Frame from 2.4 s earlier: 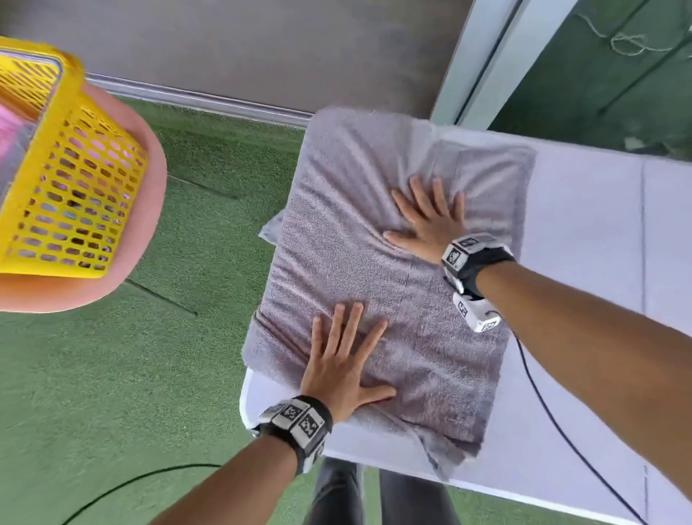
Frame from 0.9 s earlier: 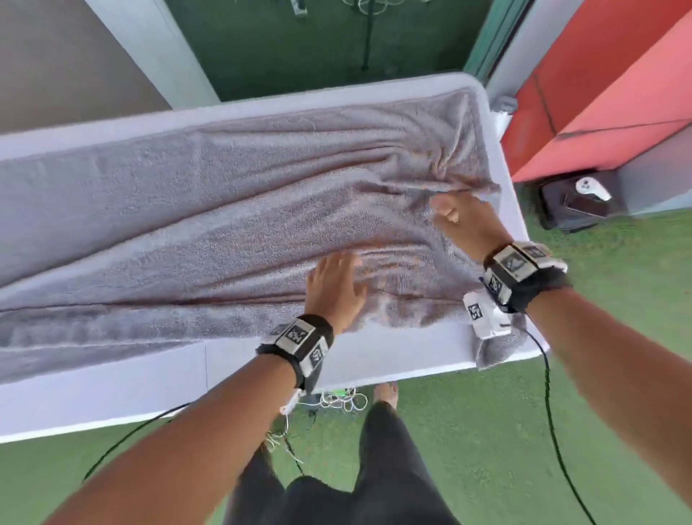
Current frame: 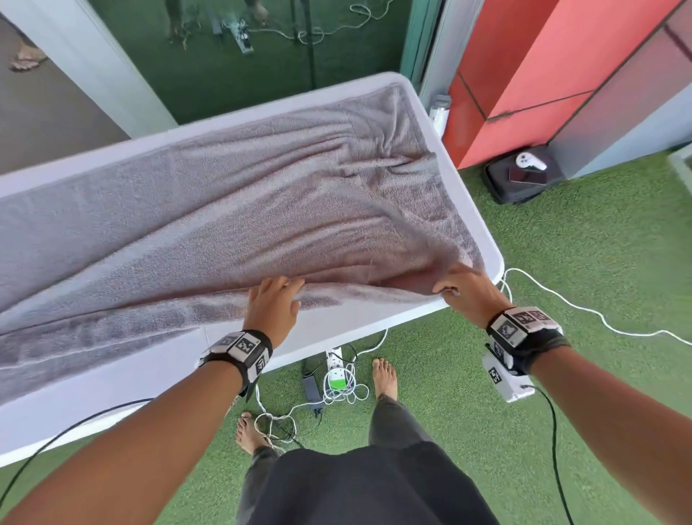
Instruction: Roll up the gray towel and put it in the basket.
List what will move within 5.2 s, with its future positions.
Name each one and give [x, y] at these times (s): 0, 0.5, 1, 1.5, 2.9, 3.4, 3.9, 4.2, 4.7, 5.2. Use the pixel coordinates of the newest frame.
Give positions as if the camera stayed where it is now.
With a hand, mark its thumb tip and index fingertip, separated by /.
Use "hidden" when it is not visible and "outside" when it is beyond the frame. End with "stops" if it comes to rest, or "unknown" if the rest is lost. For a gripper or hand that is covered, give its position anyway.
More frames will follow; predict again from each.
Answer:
gray towel: [249, 227] [255, 249] [241, 254] [193, 264] [131, 288] [131, 288] [131, 288] [131, 288] [125, 281] [126, 283]
left hand: [295, 300]/[300, 280] [323, 359]/[327, 350] [157, 397]/[165, 367] [51, 420]/[64, 412] unknown
right hand: [445, 289]/[436, 293] [464, 343]/[449, 339] [215, 376]/[211, 369] [135, 407]/[141, 409] unknown

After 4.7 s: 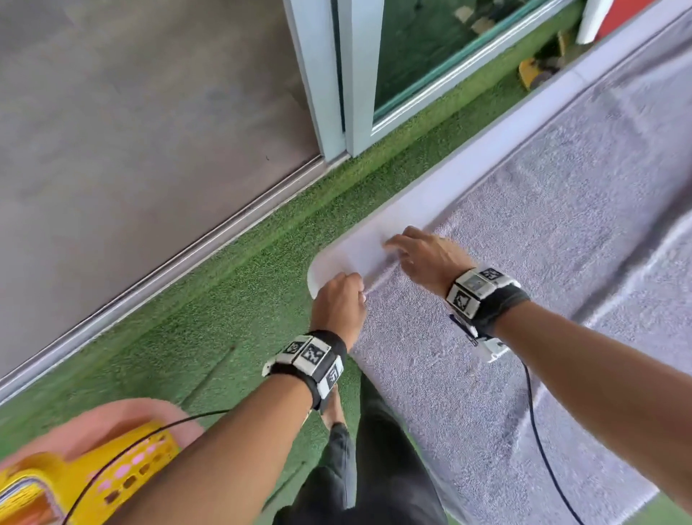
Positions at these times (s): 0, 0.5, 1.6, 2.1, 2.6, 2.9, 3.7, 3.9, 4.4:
gray towel: [551, 271] [555, 273] hidden hidden [581, 211] stops
left hand: [359, 293]/[361, 292] [338, 277]/[346, 274] unknown
right hand: [405, 256]/[384, 244] [440, 215]/[435, 214] unknown

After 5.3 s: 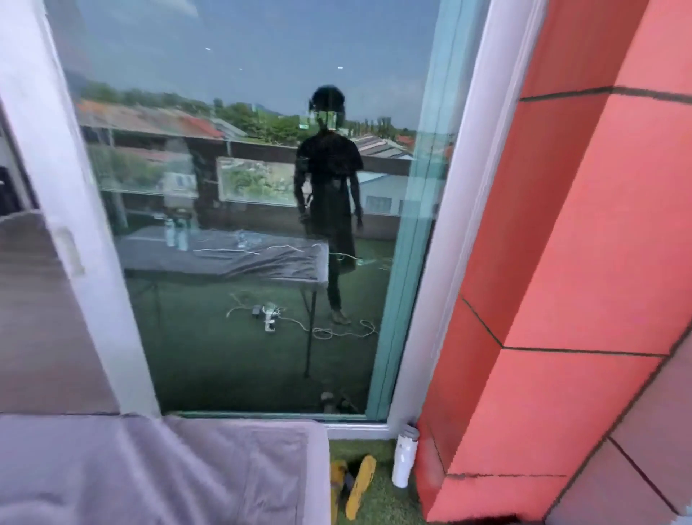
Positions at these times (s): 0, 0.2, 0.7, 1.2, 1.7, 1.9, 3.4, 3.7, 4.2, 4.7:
gray towel: [151, 474] [151, 474] [151, 474] [151, 474] [264, 445] [272, 440] [284, 432] [271, 442] [277, 438] [275, 432]

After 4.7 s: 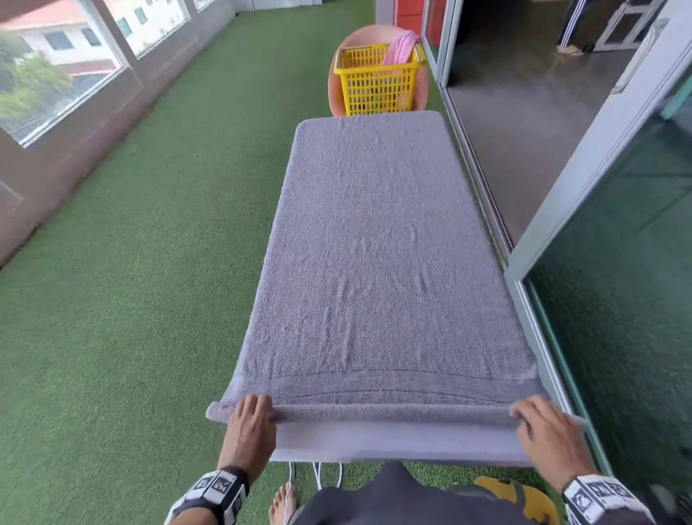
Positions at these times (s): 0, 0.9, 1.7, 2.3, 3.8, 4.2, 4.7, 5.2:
gray towel: [384, 273] [382, 267] [380, 263] [380, 254] [379, 241] [379, 252] [380, 258] [383, 263]
left hand: [263, 425]/[269, 410] [271, 417]/[276, 403] [268, 412]/[279, 400] [262, 416]/[273, 386] [272, 372]/[282, 358] [282, 397]/[283, 395] [285, 403]/[287, 394] [286, 396]/[289, 388]
right hand: [528, 437]/[515, 423] [520, 430]/[505, 405] [517, 425]/[502, 395] [507, 406]/[499, 394] [495, 363]/[484, 350] [493, 394]/[488, 387] [501, 416]/[485, 392] [487, 391]/[476, 376]

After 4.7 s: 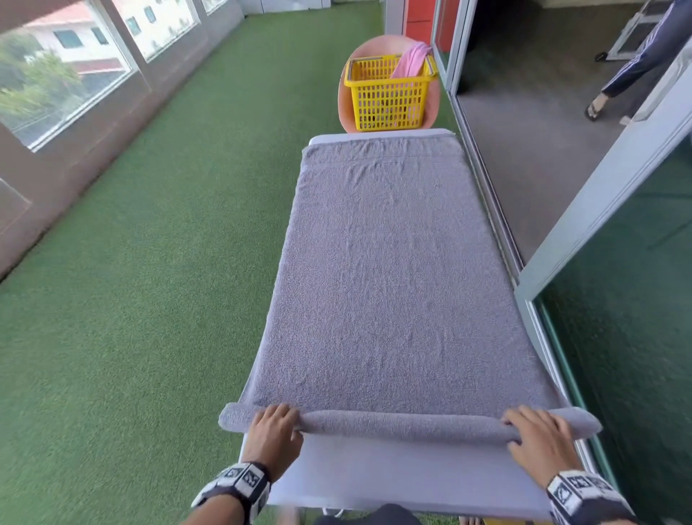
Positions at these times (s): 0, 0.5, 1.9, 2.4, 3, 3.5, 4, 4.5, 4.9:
gray towel: [396, 294] [398, 300] [398, 306] [397, 313] [400, 323] [399, 329] [400, 322] [400, 317] [401, 314]
left hand: [297, 446]/[299, 436] [298, 439]/[300, 430] [297, 439]/[298, 436] [301, 450]/[305, 436] [285, 465]/[298, 440] [290, 447]/[292, 432] [281, 467]/[300, 438] [290, 417]/[300, 404] [302, 433]/[305, 420]
right hand: [521, 469]/[505, 443] [507, 442]/[495, 425] [504, 461]/[491, 435] [507, 470]/[496, 438] [521, 491]/[510, 446] [524, 456]/[512, 437] [525, 483]/[514, 443] [525, 440]/[507, 422] [524, 465]/[514, 437]

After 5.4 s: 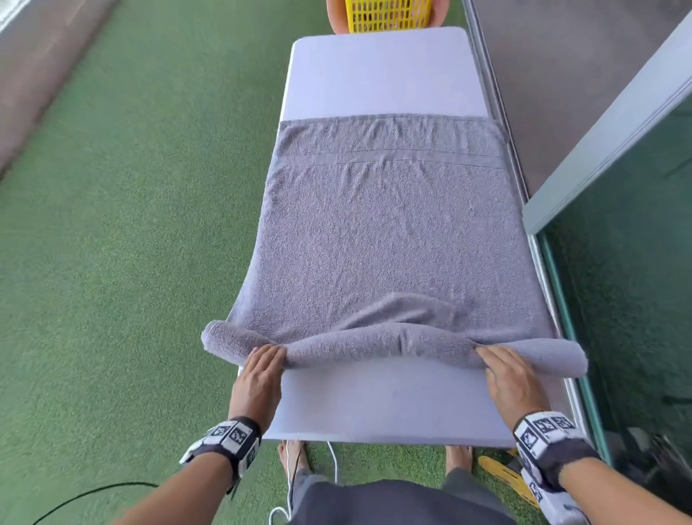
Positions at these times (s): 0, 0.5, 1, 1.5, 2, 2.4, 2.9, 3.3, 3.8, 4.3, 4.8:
gray towel: [395, 247] [400, 277] [401, 264] [400, 259] [398, 278] [401, 280] [403, 276] [402, 273] [400, 295] [400, 288] [402, 287]
left hand: [273, 375]/[282, 354] [280, 417]/[296, 393] [285, 374]/[296, 359] [294, 375]/[303, 352] [270, 410]/[290, 376] [283, 387]/[300, 366] [305, 384]/[304, 368] [287, 369]/[302, 354] [282, 396]/[299, 385] [286, 391]/[298, 366] [285, 392]/[302, 366]
right hand: [495, 381]/[480, 355] [536, 413]/[518, 388] [525, 375]/[513, 367] [526, 387]/[513, 360] [525, 400]/[508, 375] [524, 385]/[513, 366] [525, 393]/[520, 372] [528, 390]/[513, 363] [536, 398]/[513, 375] [520, 390]/[507, 377] [517, 417]/[505, 379]

